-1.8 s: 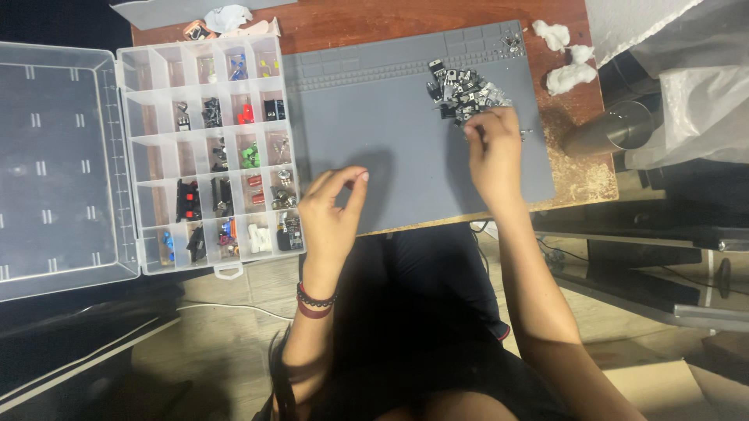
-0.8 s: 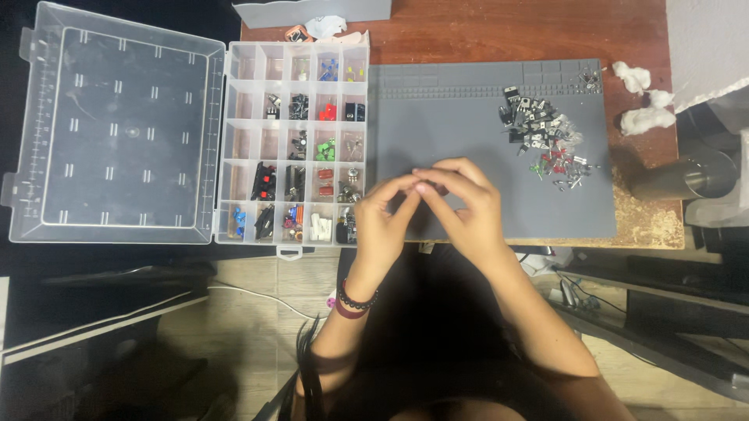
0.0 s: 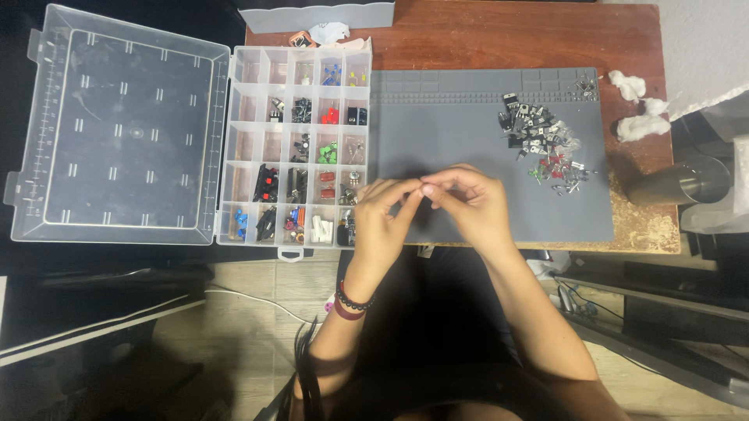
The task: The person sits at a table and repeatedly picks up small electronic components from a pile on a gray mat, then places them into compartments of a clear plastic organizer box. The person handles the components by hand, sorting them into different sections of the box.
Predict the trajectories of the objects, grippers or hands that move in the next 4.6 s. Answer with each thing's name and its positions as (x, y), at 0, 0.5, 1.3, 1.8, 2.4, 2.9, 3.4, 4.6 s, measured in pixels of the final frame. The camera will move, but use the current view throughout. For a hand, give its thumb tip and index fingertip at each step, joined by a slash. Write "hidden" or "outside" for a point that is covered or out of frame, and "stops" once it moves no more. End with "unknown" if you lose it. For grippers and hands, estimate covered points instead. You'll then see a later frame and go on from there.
small green LED: (421, 182) (428, 182) (431, 183) (426, 181) (404, 184) (346, 117) (300, 66) hidden
left hand: (422, 190)/(426, 184) (426, 185)/(424, 183) (426, 185)/(429, 178) (419, 181)/(421, 177) (399, 185)/(398, 183) (351, 183)/(347, 180) (341, 173)/(341, 177) (473, 182)/(471, 182)
right hand: (423, 187)/(424, 180) (432, 179)/(434, 173) (435, 183)/(436, 188) (432, 183)/(433, 171) (413, 178)/(408, 178) (348, 118)/(351, 118) (298, 66)/(295, 67) (536, 184)/(545, 175)

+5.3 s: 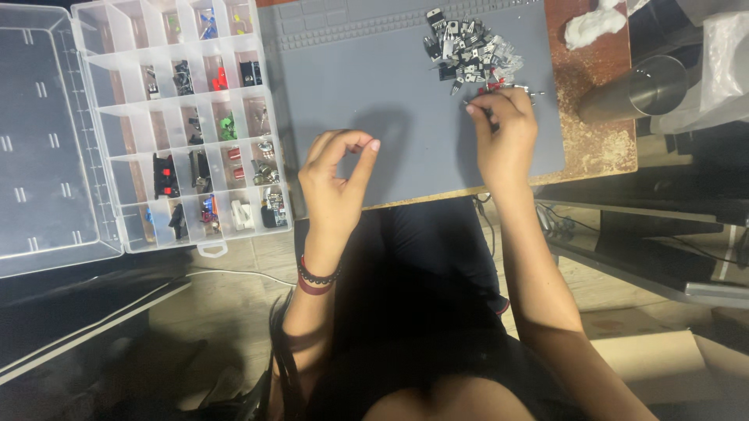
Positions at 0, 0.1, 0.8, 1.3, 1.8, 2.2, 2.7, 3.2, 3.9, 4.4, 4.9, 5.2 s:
small green LED: (467, 103) (470, 102) (364, 132) (339, 124) (348, 118) (354, 120) (362, 116) (345, 127) (302, 127) hidden hidden hidden
left hand: (375, 142)/(372, 143) (375, 143)/(371, 142) (358, 136)/(357, 129) (335, 125)/(341, 123) (347, 128)/(347, 117) (348, 129)/(354, 116) (343, 127)/(338, 112) (343, 131)/(341, 127) (297, 127)/(298, 128) (157, 57)/(167, 63) (169, 25)/(172, 23) (154, 23)/(143, 15)
right hand: (473, 106)/(474, 106) (474, 104)/(476, 104) (372, 125)/(368, 133) (346, 118)/(341, 119) (353, 108)/(355, 116) (363, 110)/(362, 118) (369, 102)/(367, 105) (345, 127)/(353, 130) (306, 127)/(307, 132) (346, 103)/(345, 111) (403, 96)/(404, 99) (440, 87)/(442, 89)

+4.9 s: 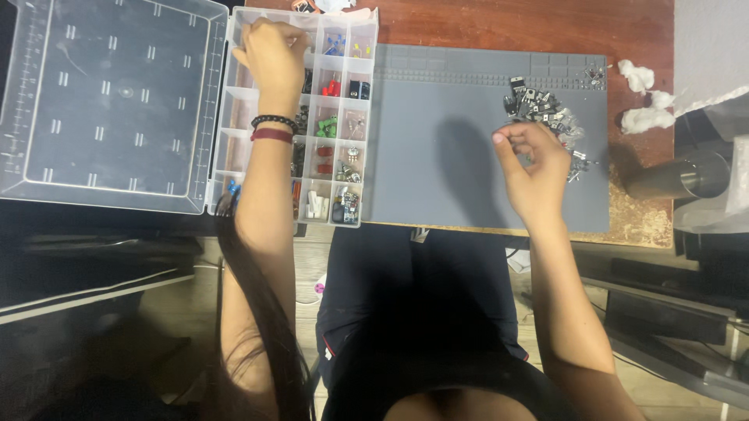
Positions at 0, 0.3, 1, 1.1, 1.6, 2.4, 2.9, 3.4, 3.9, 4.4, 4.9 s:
small green LED: hidden hidden hidden hidden hidden (528, 152) (532, 149) (461, 162) (438, 159) (439, 157) (444, 154)
left hand: (304, 42)/(308, 41) (305, 37)/(301, 29) (397, 131)/(397, 127) (413, 138)/(413, 134) (430, 148)/(432, 145) (437, 159)/(437, 153) (455, 161)/(455, 156) (459, 162)/(460, 155) (443, 164)/(439, 152) (438, 157)/(439, 154) (443, 155)/(443, 136)
right hand: (499, 135)/(498, 139) (525, 137)/(525, 139) (535, 167)/(546, 157) (533, 163)/(543, 158) (540, 159)/(542, 160) (534, 157)/(536, 158) (537, 151)/(540, 148) (460, 166)/(470, 156) (436, 167)/(436, 165) (439, 162)/(435, 163) (455, 156)/(444, 166)

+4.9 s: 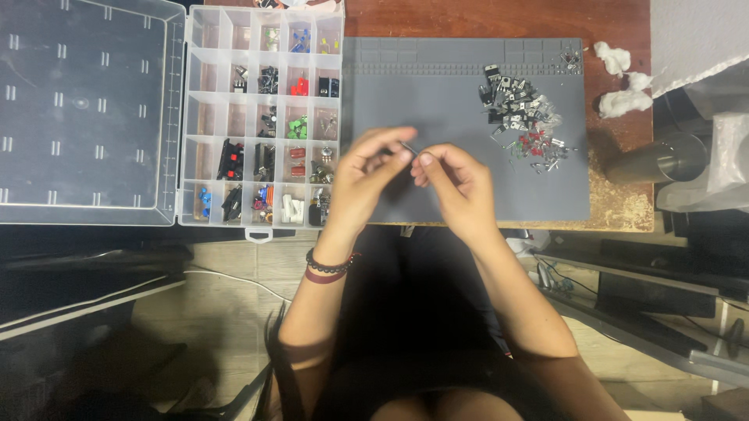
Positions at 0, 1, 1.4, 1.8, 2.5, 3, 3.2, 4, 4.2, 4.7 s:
small green LED: (413, 152) (409, 157) (404, 136) hidden hidden hidden hidden hidden hidden hidden
small green LED: hidden hidden hidden hidden hidden hidden hidden (436, 149) (418, 143) (422, 146)
left hand: (411, 153)/(411, 133) (407, 153)/(407, 147) (348, 138)/(352, 134) (369, 159)/(373, 161) (363, 169)/(365, 171) (379, 139)/(384, 131) (399, 133)/(399, 127) (436, 152)/(432, 142) (413, 139)/(412, 133) (423, 152)/(419, 142)
right hand: (425, 153)/(414, 163) (416, 159)/(405, 168) (412, 133)/(403, 141) (297, 58)/(309, 69) (288, 21)/(282, 7) (487, 97)/(488, 94) (511, 153)/(520, 146) (437, 151)/(440, 148) (426, 155)/(429, 142) (426, 149)/(425, 145)

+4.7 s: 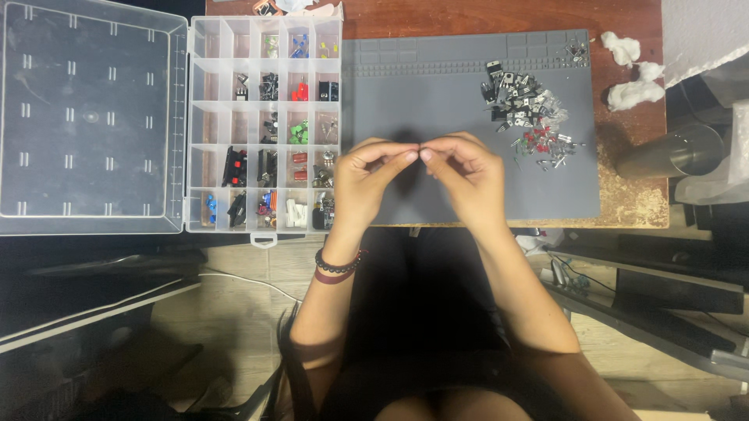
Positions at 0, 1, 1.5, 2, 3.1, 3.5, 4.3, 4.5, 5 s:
small green LED: (419, 149) (431, 149) (430, 154) (429, 152) (397, 169) (329, 157) (264, 37) (262, 29) hidden
left hand: (419, 155)/(415, 145) (431, 157)/(428, 145) (427, 153)/(430, 151) (393, 140)/(400, 133) (393, 166)/(396, 162) (310, 158)/(314, 155) (282, 161)/(286, 157) (293, 162)/(294, 158) (370, 147)/(370, 143)
right hand: (424, 152)/(422, 147) (435, 151)/(429, 155) (436, 151)/(431, 158) (439, 152)/(432, 159) (402, 170)/(397, 179) (337, 149)/(338, 161) (269, 40)/(272, 42) (264, 34)/(261, 30) (519, 113)/(531, 112)

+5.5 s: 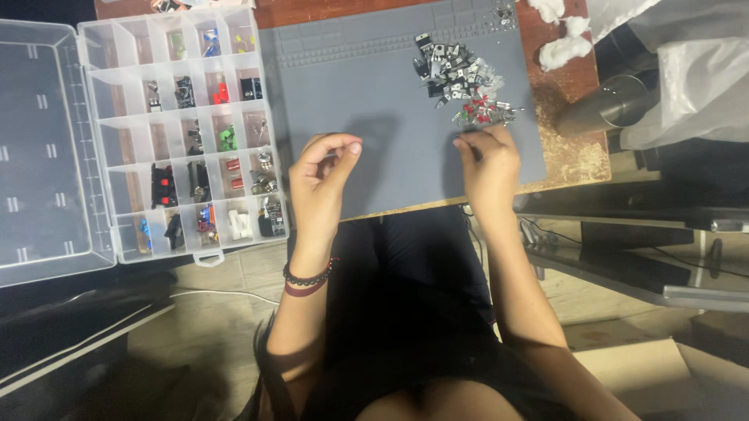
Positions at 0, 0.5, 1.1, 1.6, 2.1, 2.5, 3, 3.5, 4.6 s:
small green LED: (459, 136) (395, 130) (336, 136) (339, 142) (342, 151) (366, 132) (349, 149) (288, 156) hidden
left hand: (360, 146)/(359, 141) (369, 145)/(365, 125) (334, 145)/(336, 135) (339, 148)/(339, 144) (338, 156)/(341, 153) (328, 155)/(330, 146) (343, 156)/(346, 146) (284, 166)/(286, 158) (245, 160)/(247, 158)
right hand: (458, 139)/(463, 137) (398, 133)/(396, 134) (340, 139)/(341, 134) (342, 141)/(342, 138) (346, 145)/(343, 147) (370, 124)/(370, 129) (353, 139)/(355, 144) (286, 145)/(291, 149) (210, 16)/(223, 20)

